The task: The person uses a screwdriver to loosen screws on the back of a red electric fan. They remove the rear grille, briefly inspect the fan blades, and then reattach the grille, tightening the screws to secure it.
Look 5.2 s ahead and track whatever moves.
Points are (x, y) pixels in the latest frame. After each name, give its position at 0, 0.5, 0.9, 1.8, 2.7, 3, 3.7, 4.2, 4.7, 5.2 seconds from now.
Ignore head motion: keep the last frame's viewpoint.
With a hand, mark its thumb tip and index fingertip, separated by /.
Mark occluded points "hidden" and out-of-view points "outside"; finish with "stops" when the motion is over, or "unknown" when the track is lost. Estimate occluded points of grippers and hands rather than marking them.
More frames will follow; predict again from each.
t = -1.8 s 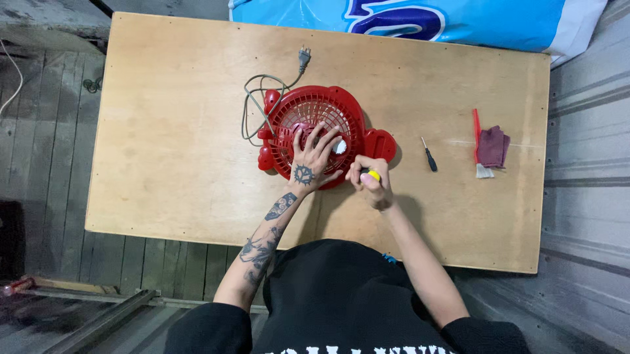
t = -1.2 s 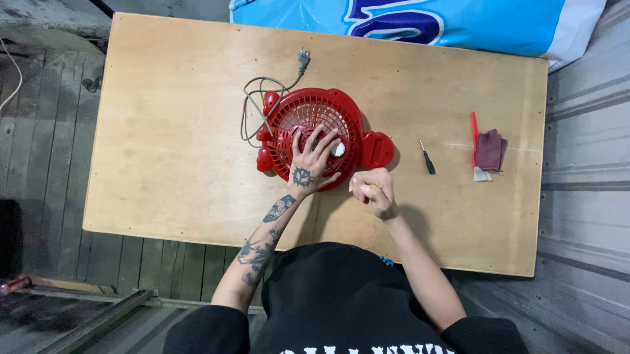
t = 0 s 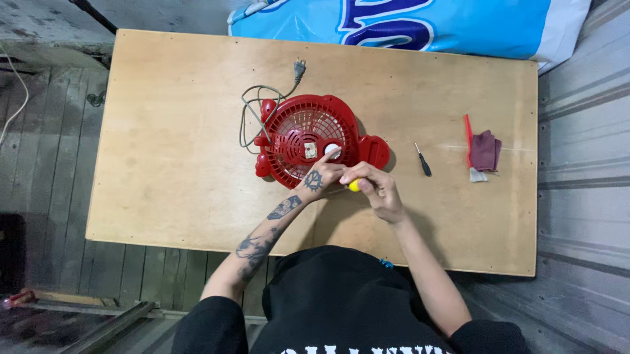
large yellow and black screwdriver: (352, 185) (353, 181) (351, 189) hidden hidden hidden hidden (372, 178) (368, 173) (368, 173)
left hand: (345, 186)/(347, 177) (357, 187)/(350, 175) (352, 192)/(351, 173) (355, 187)/(357, 180) (349, 186)/(350, 173) (356, 188)/(359, 172) (329, 176)/(312, 122) (333, 179)/(309, 130) (332, 178)/(308, 128) (336, 170)/(348, 143)
right hand: (359, 183)/(348, 184) (361, 180)/(349, 179) (342, 170)/(341, 186) (340, 167)/(350, 185) (339, 159)/(337, 163) (342, 175)/(356, 156) (360, 184)/(356, 174) (368, 178)/(376, 141) (366, 182)/(363, 171) (375, 184)/(354, 158)

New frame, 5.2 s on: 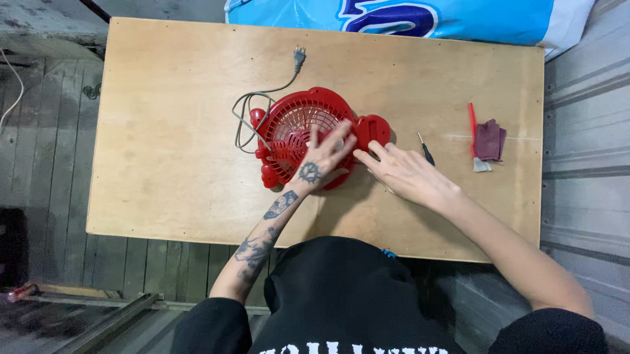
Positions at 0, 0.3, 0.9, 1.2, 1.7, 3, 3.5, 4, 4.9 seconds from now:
large yellow and black screwdriver: (374, 163) (374, 163) (374, 163) (369, 169) (377, 165) (374, 169) (377, 171) (380, 172) (386, 167)
left hand: (339, 161)/(351, 132) (349, 162)/(358, 158) (353, 166)/(359, 161) (355, 166)/(357, 163) (356, 167)/(362, 161) (352, 164)/(357, 155) (338, 164)/(314, 111) (314, 124)/(276, 102) (315, 132)/(280, 114)
right hand: (381, 175)/(359, 148) (370, 176)/(352, 147) (387, 178)/(372, 165) (371, 187)/(367, 150) (394, 174)/(384, 162) (380, 180)/(377, 166) (363, 168)/(365, 158) (382, 175)/(390, 152) (398, 183)/(384, 164)

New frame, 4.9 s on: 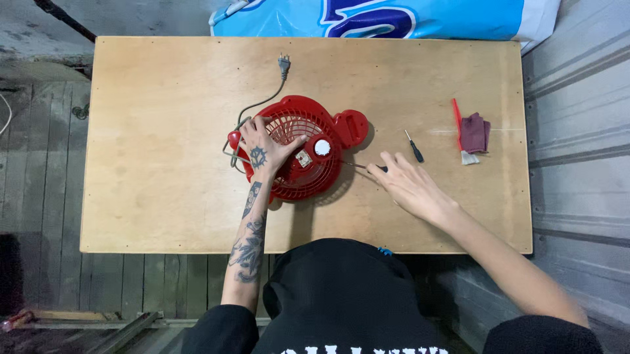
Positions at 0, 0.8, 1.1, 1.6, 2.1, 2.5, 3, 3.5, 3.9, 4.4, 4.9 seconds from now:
large yellow and black screwdriver: (375, 169) (369, 161) (366, 158) (363, 155) (358, 162) (358, 164) (359, 161) (362, 164) (382, 159) (408, 157) (405, 174)
left hand: (304, 138)/(269, 122) (340, 161)/(336, 133) (356, 168)/(354, 151) (361, 171)/(359, 147) (360, 171)/(351, 153) (350, 171)/(346, 157) (335, 168)/(331, 142) (320, 158)/(290, 121) (320, 156)/(289, 120) (317, 153)/(290, 122) (317, 159)/(299, 125)
right hand: (388, 184)/(373, 166) (343, 157)/(338, 138) (355, 151)/(352, 124) (369, 167)/(372, 150) (353, 169)/(365, 154) (361, 179)/(353, 169) (365, 179)/(356, 167) (365, 171)/(356, 148) (398, 171)/(395, 154) (416, 160)/(435, 140) (422, 168)/(438, 155)

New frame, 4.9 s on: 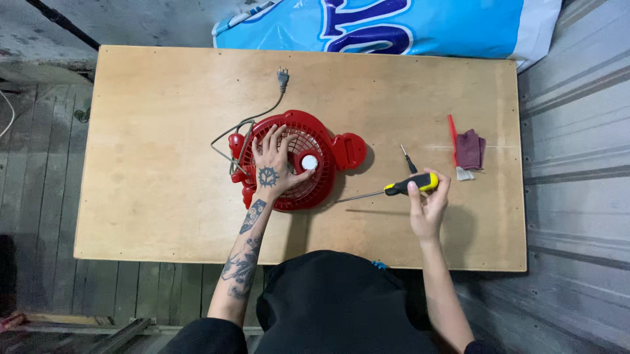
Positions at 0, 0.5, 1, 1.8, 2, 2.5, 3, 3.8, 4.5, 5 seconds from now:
large yellow and black screwdriver: (396, 189) (380, 198) (369, 200) (370, 196) (369, 197) (363, 197) (354, 180) (353, 174) (366, 185) (372, 187)
left hand: (311, 170)/(294, 137) (311, 172)/(293, 137) (311, 173)/(293, 137) (319, 175)/(300, 136) (318, 175)/(300, 136) (318, 176)/(299, 137) (319, 174)/(295, 130) (337, 179)/(343, 171) (334, 175)/(332, 158) (313, 192)/(303, 141)
right hand: (412, 183)/(428, 171) (392, 197)/(396, 186) (378, 202)/(380, 191) (370, 204)/(370, 193) (368, 206)/(369, 195) (358, 201)/(363, 191) (348, 191)/(352, 170) (356, 183)/(355, 156) (361, 191)/(374, 174) (374, 190)/(388, 179)

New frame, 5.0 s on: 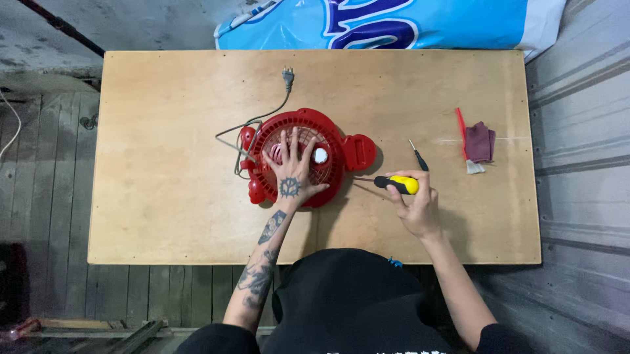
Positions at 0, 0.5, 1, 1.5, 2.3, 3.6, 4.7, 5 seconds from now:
large yellow and black screwdriver: (387, 183) (380, 182) (372, 183) (368, 185) (366, 186) (353, 189) (356, 180) hidden
right hand: (389, 186)/(403, 175) (381, 184)/(394, 172) (370, 188)/(383, 173) (362, 191)/(374, 175) (358, 193)/(370, 178) (348, 203)/(356, 168) (342, 187)/(348, 178) (347, 188)/(357, 204)

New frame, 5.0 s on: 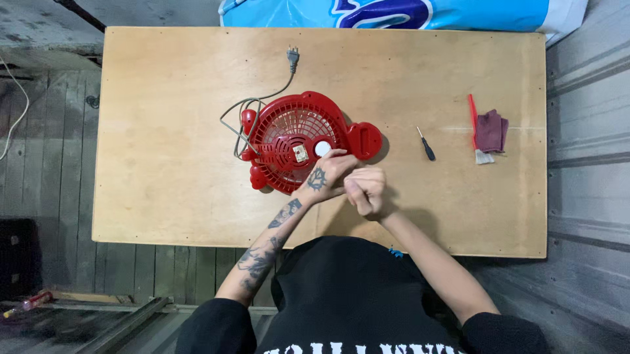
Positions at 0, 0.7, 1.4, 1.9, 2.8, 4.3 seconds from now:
large yellow and black screwdriver: hidden hidden (458, 168) (422, 176) stops
small black screwdriver: (426, 146) (426, 146) (426, 146) (426, 146) (399, 168) hidden
left hand: (357, 188)/(357, 168) (361, 180)/(347, 166) (333, 178)/(331, 139) (339, 168)/(330, 138) (339, 161)/(310, 123) (334, 167)/(311, 126)
right hand: (351, 183)/(360, 199) (362, 160)/(355, 167) (551, 189)/(532, 193) (486, 187)/(478, 193) (396, 169)/(400, 165) (348, 166)/(354, 157)

